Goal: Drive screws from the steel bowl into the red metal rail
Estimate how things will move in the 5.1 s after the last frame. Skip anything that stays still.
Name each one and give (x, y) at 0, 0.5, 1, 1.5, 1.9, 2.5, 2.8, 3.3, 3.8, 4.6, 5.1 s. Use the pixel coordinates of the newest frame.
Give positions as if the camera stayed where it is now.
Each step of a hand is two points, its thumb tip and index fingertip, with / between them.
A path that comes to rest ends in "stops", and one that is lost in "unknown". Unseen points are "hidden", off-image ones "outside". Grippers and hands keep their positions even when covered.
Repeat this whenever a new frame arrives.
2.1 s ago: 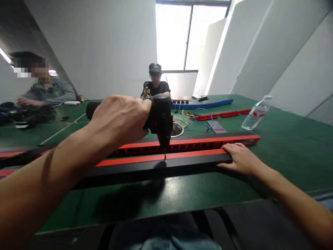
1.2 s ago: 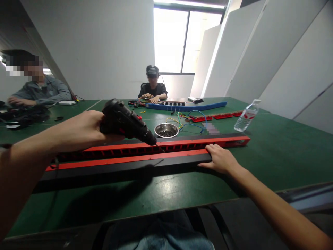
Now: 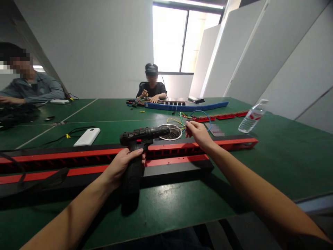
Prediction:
small dark screw: hidden hidden hidden hidden (176, 134) (185, 130) stops
right hand: (185, 122)/(187, 132) (170, 133)/(170, 134) (170, 139)/(168, 139) (169, 129)/(170, 132) (176, 135)/(176, 137) (186, 128)/(184, 135) stops

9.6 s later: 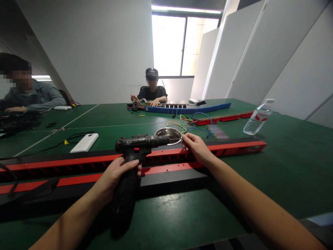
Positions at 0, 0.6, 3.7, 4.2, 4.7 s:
black cordless drill: (132, 156) (132, 156) hidden (117, 149) (138, 151)
red and black metal rail: (94, 186) (94, 186) (109, 188) (122, 185) (91, 184)
right hand: (182, 135)/(185, 143) (182, 135)/(185, 144) (208, 181)/(205, 162) (207, 181)/(204, 162) (192, 187)/(192, 166)

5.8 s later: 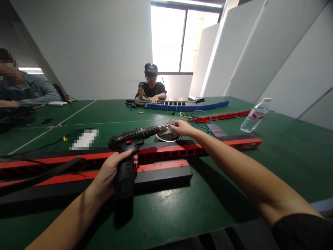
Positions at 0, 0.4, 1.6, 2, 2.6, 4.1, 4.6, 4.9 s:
black cordless drill: (126, 149) (125, 149) (128, 151) (131, 150) (132, 151) (165, 121) (181, 119) (180, 120)
small dark screw: hidden hidden (179, 130) (183, 131) (181, 134) (181, 165) stops
left hand: (133, 152)/(136, 154) (133, 152)/(136, 155) (135, 155)/(137, 155) (139, 157)/(138, 156) (142, 157)/(139, 156) (162, 132)/(161, 123) (170, 121)/(173, 105) (166, 124)/(171, 107)
right hand: (172, 127)/(174, 129) (168, 141)/(169, 139) (180, 130)/(180, 135) (185, 131)/(187, 137) (183, 133)/(186, 140) (181, 181)/(180, 156) stops

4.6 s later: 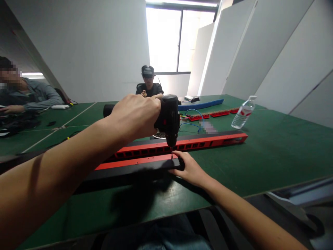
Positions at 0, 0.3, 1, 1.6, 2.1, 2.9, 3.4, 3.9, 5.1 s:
black cordless drill: (165, 117) (166, 117) (167, 117) (167, 117) (147, 126) (121, 138) (118, 143) stops
red and black metal rail: (101, 174) (101, 174) (101, 174) (101, 174) (101, 174) (101, 174) (101, 174) (101, 174) (76, 174)
right hand: (171, 171)/(172, 152) (171, 171)/(172, 152) (171, 171)/(172, 152) (171, 171)/(172, 152) (172, 169)/(172, 152) (172, 146)/(173, 149) (167, 129)/(165, 130) (161, 138)/(159, 136) (164, 145)/(164, 149)

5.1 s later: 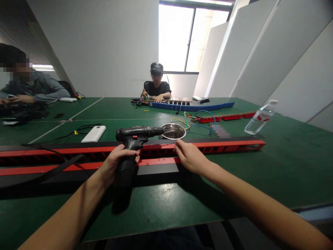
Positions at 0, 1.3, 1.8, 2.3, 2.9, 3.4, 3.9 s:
black cordless drill: (131, 143) (135, 146) (134, 146) (135, 146) stops
red and black metal rail: (86, 174) (96, 172) stops
left hand: (137, 152)/(139, 151) (140, 157)/(141, 155) (138, 156)/(139, 154) (138, 158)/(141, 154) (140, 158)/(142, 157) stops
right hand: (176, 147)/(175, 150) (191, 147)/(190, 150) (189, 133)/(186, 138) (187, 134)/(187, 143) (187, 135)/(188, 143) (187, 134)/(189, 144) (188, 135)/(191, 146)

